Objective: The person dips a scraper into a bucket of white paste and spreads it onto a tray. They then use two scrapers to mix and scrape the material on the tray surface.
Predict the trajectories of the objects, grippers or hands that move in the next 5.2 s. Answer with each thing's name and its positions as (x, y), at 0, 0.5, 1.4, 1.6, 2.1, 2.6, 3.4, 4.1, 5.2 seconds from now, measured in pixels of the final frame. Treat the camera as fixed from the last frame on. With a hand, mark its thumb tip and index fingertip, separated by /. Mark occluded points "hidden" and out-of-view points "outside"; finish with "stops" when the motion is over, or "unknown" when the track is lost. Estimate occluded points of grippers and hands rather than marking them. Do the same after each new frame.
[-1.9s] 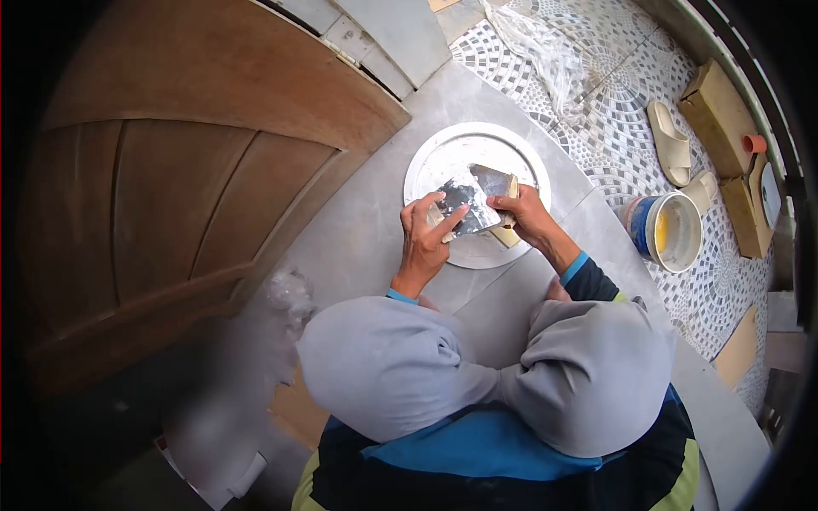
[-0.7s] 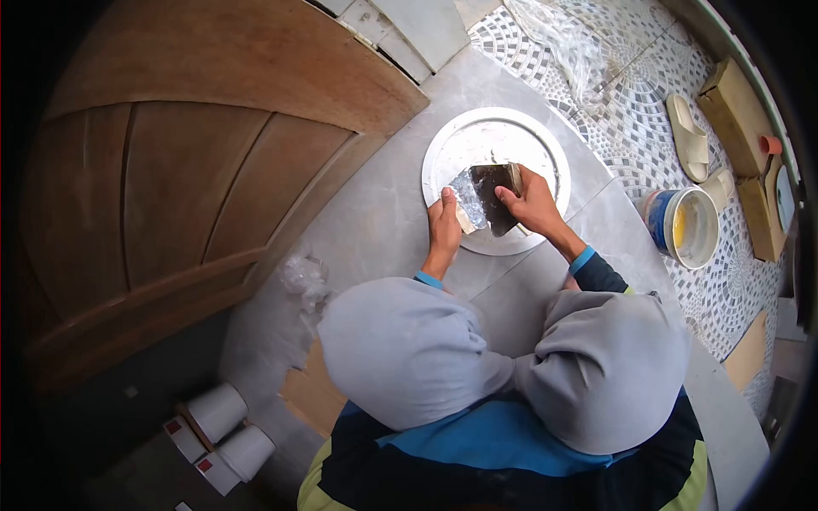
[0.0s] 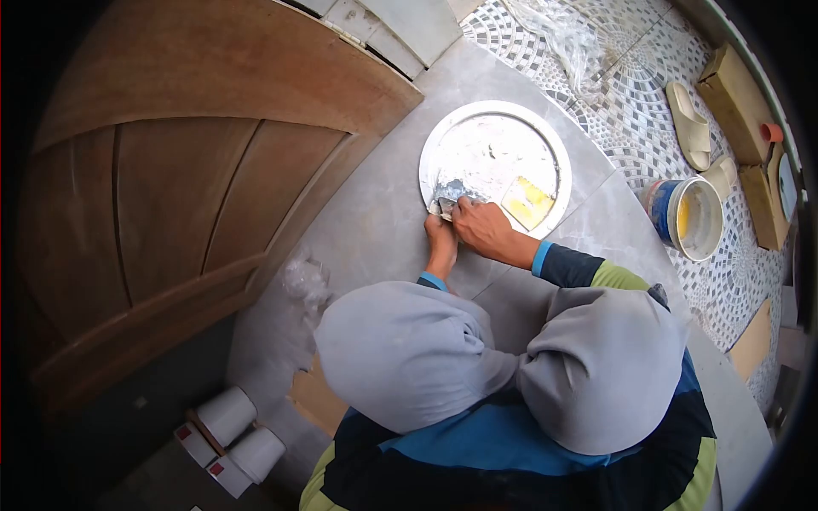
paste-stained blue-gray metal scraper: (452, 195) (446, 196) (450, 192) (444, 191) (449, 193) (439, 192) (430, 181) (453, 194) (460, 189)
dark metal scraper with wooden grip: (460, 207) (460, 199) (462, 208) (466, 199) (470, 202) (458, 187) (489, 147) (513, 141) (507, 208)
left hand: (447, 203)/(454, 195) (451, 208)/(456, 201) (447, 210)/(451, 198) (448, 207)/(453, 195) (452, 207)/(451, 195) (450, 207)/(449, 196) (416, 180)/(424, 173) (433, 186)/(442, 177) (438, 187)/(439, 174)
right hand: (463, 224)/(465, 215) (449, 211)/(453, 201) (460, 219)/(462, 207) (461, 217)/(464, 206) (464, 213)/(468, 203) (452, 204)/(457, 197) (498, 149)/(504, 140) (518, 147)/(516, 136) (509, 193)/(509, 200)

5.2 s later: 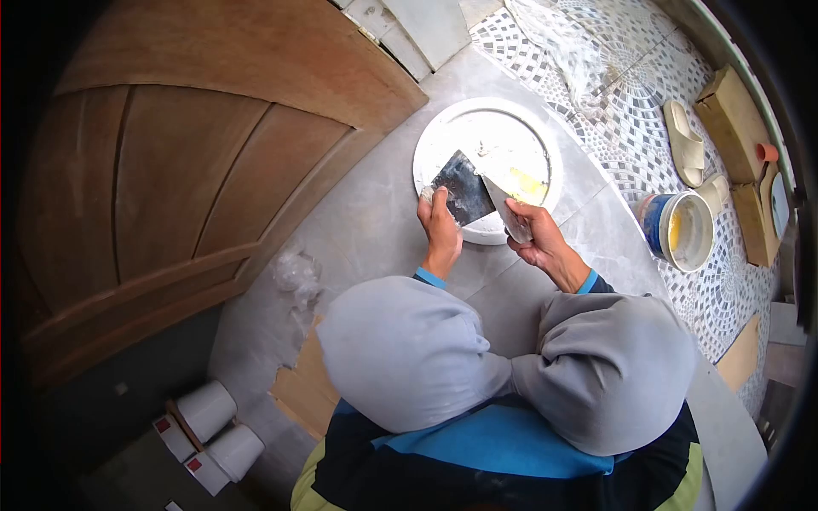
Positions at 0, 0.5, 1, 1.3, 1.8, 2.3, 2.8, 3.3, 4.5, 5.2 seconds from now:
paste-stained blue-gray metal scraper: (460, 189) (450, 184) (469, 195) (477, 201) (459, 190) (443, 187) (456, 186) (405, 212) (433, 209) (433, 209)
dark metal scraper with wooden grip: (506, 210) (536, 203) (538, 210) (540, 210) (537, 197) (548, 191) (499, 167) (562, 142) (587, 204) (485, 191)
yellow notched plastic spreader: (525, 188) (525, 188) (525, 188) (525, 188) (525, 188) (525, 188) (525, 188) (525, 188) (519, 183) (481, 174)
left hand: (439, 186)/(441, 174) (431, 180)/(436, 172) (464, 177)/(464, 179) (476, 184)/(470, 186) (454, 176)/(453, 181) (439, 178)/(441, 175) (446, 176)/(449, 176) (399, 217)/(393, 209) (515, 177)/(501, 174) (447, 151)/(486, 146)
right hand: (509, 195)/(509, 202) (536, 194)/(529, 197) (527, 205)/(531, 219) (521, 198)/(527, 213) (528, 197)/(524, 210) (557, 178)/(550, 188) (527, 187)/(508, 168) (568, 146)/(571, 153) (590, 205)/(588, 194) (502, 217)/(496, 192)

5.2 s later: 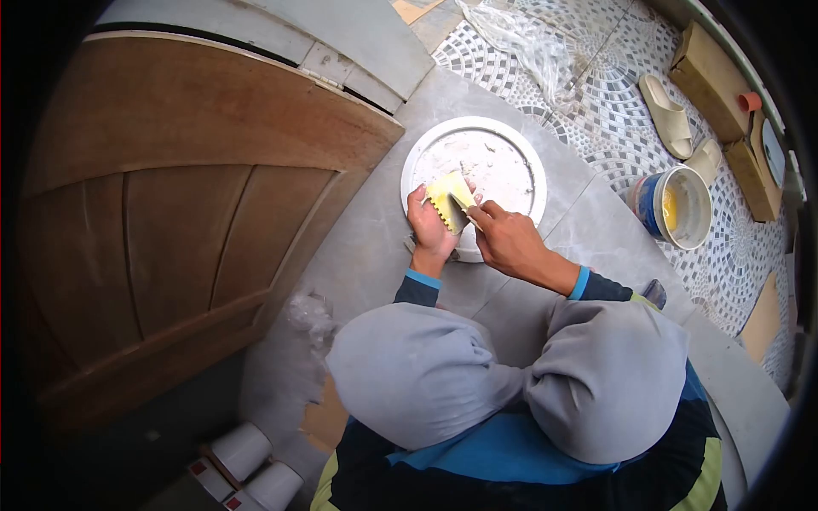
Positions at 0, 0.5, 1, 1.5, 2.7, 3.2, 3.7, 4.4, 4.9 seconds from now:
dark metal scraper with wooden grip: (464, 212) (444, 221) (441, 219) (443, 218) (444, 188) (464, 192) (465, 211) (472, 224) (464, 203)
yellow notched plastic spreader: (449, 199) (434, 183) (432, 183) (445, 186) (444, 197) (443, 205) (433, 211) (433, 210) (446, 218)
left hand: (421, 180)/(459, 167) (392, 180)/(437, 161) (397, 186)/(436, 167) (407, 185)/(448, 169) (400, 189)/(443, 166) (414, 180)/(456, 168) (401, 186)/(442, 171) (400, 194)/(444, 177) (414, 192)/(454, 175)
right hand: (485, 234)/(474, 211) (467, 246)/(463, 224) (465, 241)/(464, 223) (464, 242)/(458, 218) (460, 211)/(464, 195) (466, 182)/(475, 168) (467, 204)/(472, 190) (477, 216)/(481, 198) (467, 193)/(474, 181)

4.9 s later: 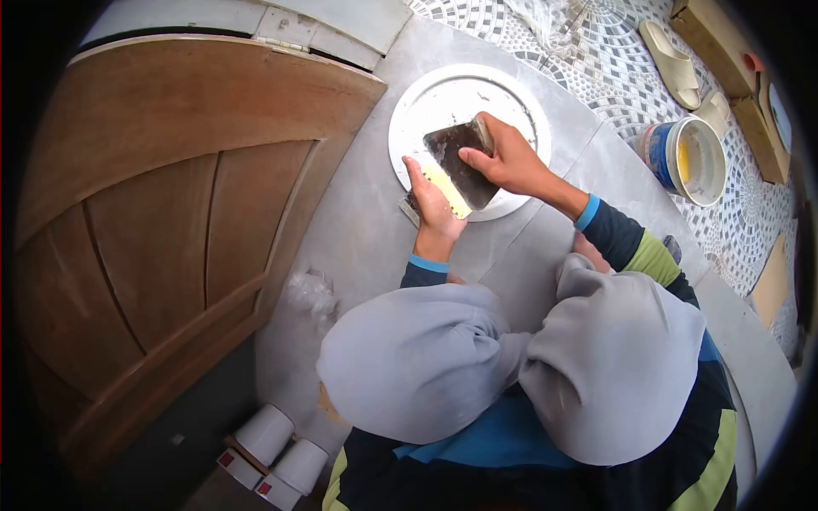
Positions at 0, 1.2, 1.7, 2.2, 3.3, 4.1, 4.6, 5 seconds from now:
dark metal scraper with wooden grip: (461, 161) (496, 141) (453, 177) (456, 186) (495, 151) (465, 170) (474, 189) (479, 173)
yellow notched plastic spreader: (444, 187) (430, 175) (426, 175) (456, 164) (458, 180) (441, 181) (445, 191) (446, 180)
left hand: (404, 153)/(447, 130) (376, 162)/(429, 132) (373, 162)/(418, 131) (429, 153)/(454, 140) (400, 146)/(447, 124) (401, 148)/(455, 134) (397, 145)/(453, 136) (390, 144)/(439, 122)
right hand: (464, 150)/(471, 135) (499, 143)/(502, 130) (480, 195)/(472, 171) (476, 200)/(472, 182) (496, 136)/(497, 127) (468, 156)/(470, 147) (478, 177)/(481, 166) (479, 160)/(483, 152)

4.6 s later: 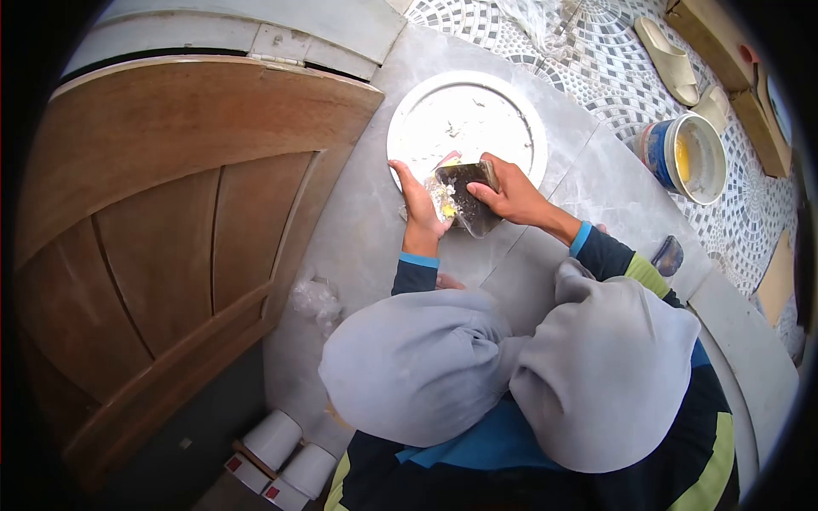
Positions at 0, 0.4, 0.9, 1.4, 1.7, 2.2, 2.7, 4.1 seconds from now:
dark metal scraper with wooden grip: (469, 195) (473, 179) (464, 180) (493, 153) (482, 159) (463, 176) (474, 174) (474, 179)
yellow notched plastic spreader: (441, 198) (441, 187) (441, 191) (446, 169) (440, 176) (444, 194) (441, 188) (430, 171)
left hand: (392, 155)/(448, 143) (385, 154)/(433, 130) (395, 149)/(443, 133) (437, 163)/(432, 148) (423, 160)/(438, 135) (413, 156)/(451, 139) (393, 162)/(441, 140) (412, 159)/(429, 174)
right hand: (472, 184)/(475, 172) (473, 166)/(477, 158) (466, 166)/(466, 152) (491, 138)/(494, 126) (479, 146)/(483, 134) (464, 161)/(471, 151) (469, 171)/(470, 157) (486, 190)/(488, 182)

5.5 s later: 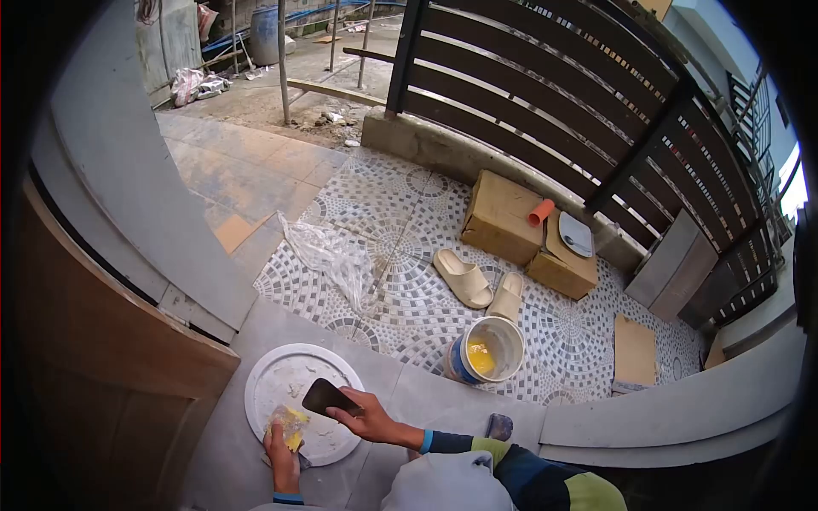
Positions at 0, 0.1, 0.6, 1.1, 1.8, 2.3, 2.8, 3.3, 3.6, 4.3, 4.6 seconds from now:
paste-stained blue-gray metal scraper: (265, 456) (265, 456) (265, 456) (265, 456) (284, 456) (356, 439) (438, 427) stops
dark metal scraper with wooden grip: (329, 399) (324, 422) (325, 403) (336, 406) (390, 390) (372, 412) (459, 400) (384, 416) (362, 400) (339, 502) (344, 320)
yellow notched plastic spreader: (289, 428) (293, 427) (284, 437) (270, 429) (366, 409) (365, 435) (448, 415) stops
round white tray: (304, 404) (304, 404) (304, 404) (304, 404) (304, 404) (304, 404) (304, 404) (304, 404) (304, 402) (279, 410) (271, 409)
left hand: (274, 418)/(283, 412) (278, 418)/(286, 411) (269, 424)/(280, 416) (260, 419)/(281, 433) (285, 461)/(256, 457) (334, 427)/(342, 428) (284, 464)/(278, 464) (297, 467)/(287, 467) (292, 445)/(275, 450) (253, 469)/(241, 449) (244, 477)/(229, 453)
right hand: (330, 408)/(327, 399) (330, 422)/(322, 412) (343, 403)/(331, 399) (337, 417)/(334, 403) (391, 396)/(388, 388) (374, 414)/(364, 401) (464, 396)/(460, 389) (385, 408)/(381, 409) (365, 393)/(363, 393) (358, 505)/(339, 503) (350, 329)/(351, 318)

